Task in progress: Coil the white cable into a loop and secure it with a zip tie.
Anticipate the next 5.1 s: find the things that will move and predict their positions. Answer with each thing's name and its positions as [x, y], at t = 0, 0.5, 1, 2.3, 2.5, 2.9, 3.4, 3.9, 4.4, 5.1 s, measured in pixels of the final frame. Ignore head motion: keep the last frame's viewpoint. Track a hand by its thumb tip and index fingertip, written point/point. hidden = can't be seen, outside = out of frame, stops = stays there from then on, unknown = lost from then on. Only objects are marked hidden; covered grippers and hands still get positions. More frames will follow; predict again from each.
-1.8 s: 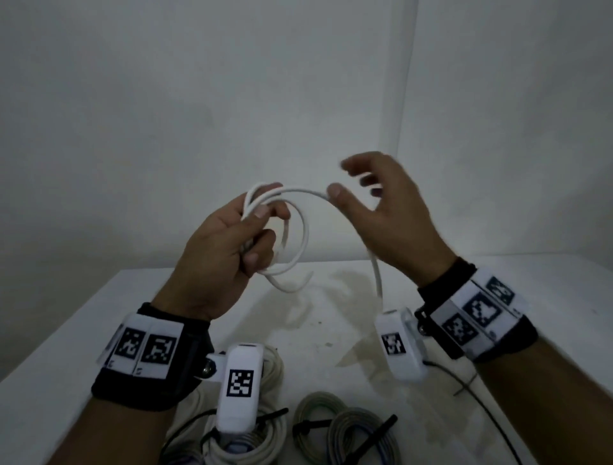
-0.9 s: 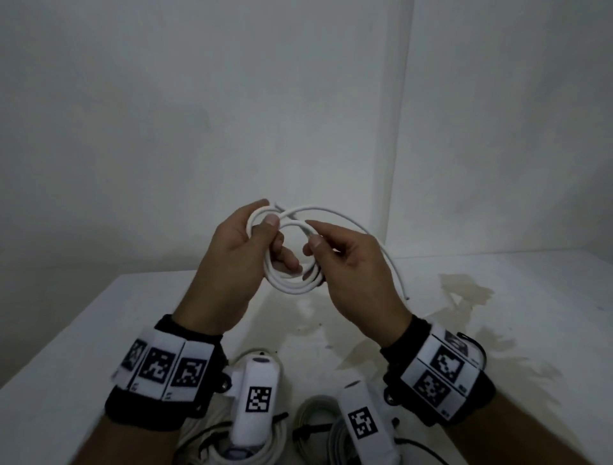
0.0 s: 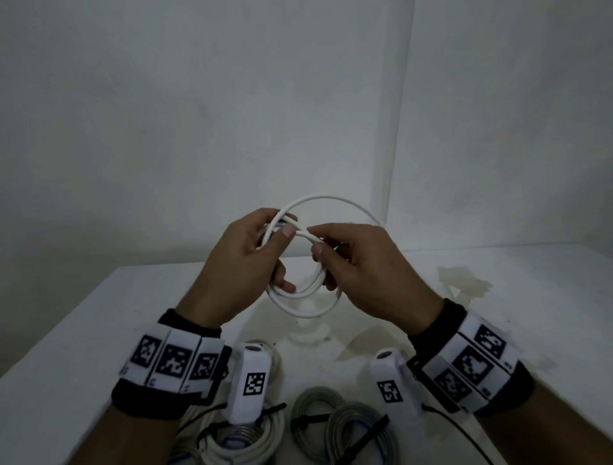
white cable: [305, 261] [302, 261] [303, 258] [297, 255] [302, 250] [303, 254] [306, 260] [351, 270] [363, 307] [379, 306]
left hand: [290, 224]/[299, 222] [281, 214]/[288, 223] [284, 216]/[286, 228] [284, 223]/[300, 197] [287, 218]/[294, 185] [283, 217]/[296, 191] [282, 205]/[296, 232] [327, 230]/[355, 245] [336, 269]/[379, 262] [343, 270]/[381, 256]
right hand: [319, 243]/[305, 235] [310, 239]/[313, 227] [334, 181]/[326, 140] [311, 224]/[293, 207] [306, 215]/[288, 200] [316, 215]/[286, 202] [319, 218]/[299, 199] [380, 231]/[356, 213] [372, 258]/[353, 231] [406, 264]/[377, 251]

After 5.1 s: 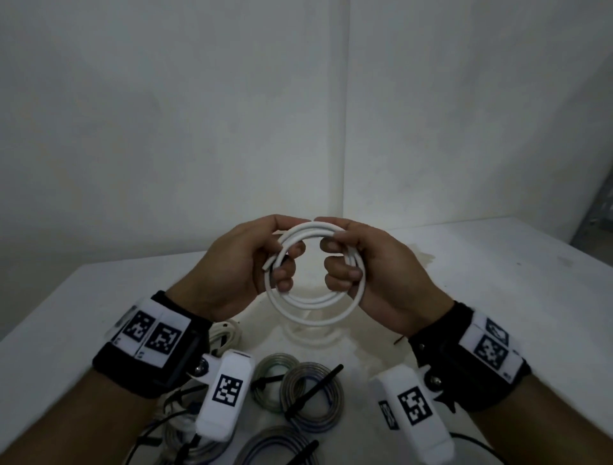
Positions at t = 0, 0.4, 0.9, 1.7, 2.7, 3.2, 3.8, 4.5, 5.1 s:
white cable: [314, 273] [323, 273] [333, 276] [317, 279] [316, 270] [299, 256] [311, 264] [314, 289] [281, 266]
black zip tie: [399, 338] [399, 338] [399, 338] [399, 338] [399, 338] [399, 338] [409, 327] [416, 319] [297, 226]
left hand: [283, 245]/[315, 232] [283, 242]/[309, 246] [302, 238]/[334, 230] [304, 223]/[321, 242] [323, 237]/[335, 245] [294, 222]/[310, 227] [294, 232]/[313, 244] [305, 247]/[319, 250] [265, 223]/[283, 224]
right hand: [335, 236]/[311, 227] [349, 234]/[327, 224] [359, 215]/[340, 223] [338, 236]/[315, 244] [341, 228]/[333, 237] [353, 233]/[343, 247] [336, 231]/[315, 229] [409, 297]/[411, 290] [316, 198]/[316, 199]

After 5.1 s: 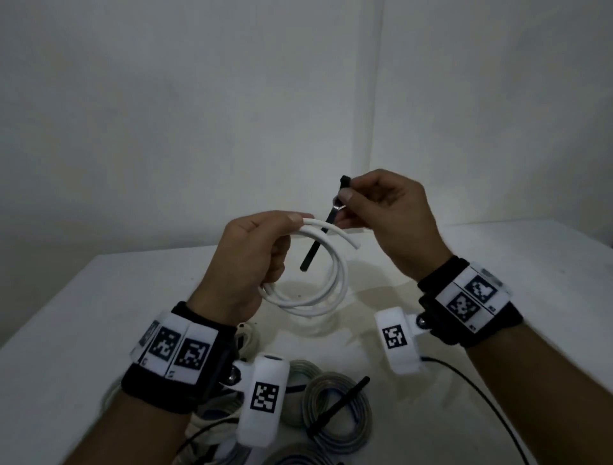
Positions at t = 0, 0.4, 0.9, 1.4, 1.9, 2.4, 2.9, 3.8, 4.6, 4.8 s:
white cable: [306, 268] [292, 242] [291, 256] [272, 248] [255, 238] [267, 238] [278, 244] [312, 278] [264, 262] [274, 243]
black zip tie: [326, 224] [278, 223] [274, 239] [272, 240] [246, 214] [262, 199] [279, 203] [326, 215] [278, 211] [286, 195]
left hand: [290, 220]/[309, 222] [263, 199]/[279, 204] [271, 202]/[291, 219] [264, 196]/[280, 209] [244, 196]/[255, 192] [261, 197]/[264, 173] [272, 205]/[280, 187] [307, 225]/[322, 226] [269, 201]/[275, 206] [261, 189]/[271, 184]
right hand: [346, 194]/[346, 194] [293, 199]/[292, 194] [290, 202]/[282, 208] [289, 208]/[274, 196] [266, 233]/[255, 209] [285, 206]/[280, 213] [284, 193]/[287, 184] [319, 189]/[317, 201] [291, 204]/[273, 228] [301, 191]/[282, 215]

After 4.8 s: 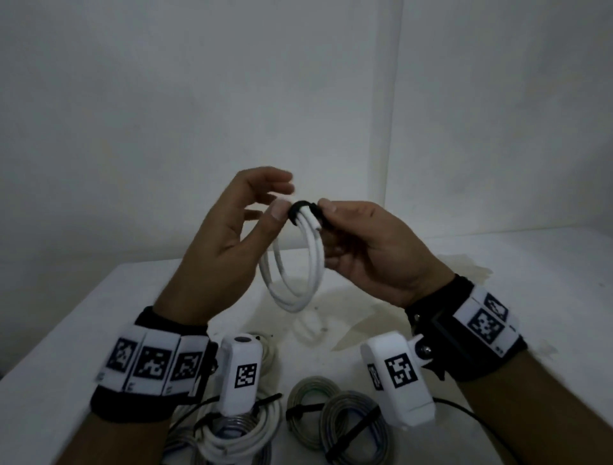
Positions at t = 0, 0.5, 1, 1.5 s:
white cable: [292, 257] [274, 229] [229, 299] [133, 343]
black zip tie: [306, 210] [283, 234] [245, 290] [138, 346]
left hand: [279, 202]/[289, 197] [275, 216]/[286, 242] [218, 293]/[231, 314] [122, 313]/[138, 363]
right hand: [320, 203]/[301, 228] [293, 233]/[298, 254] [258, 285]/[257, 296] [241, 293]/[244, 304]

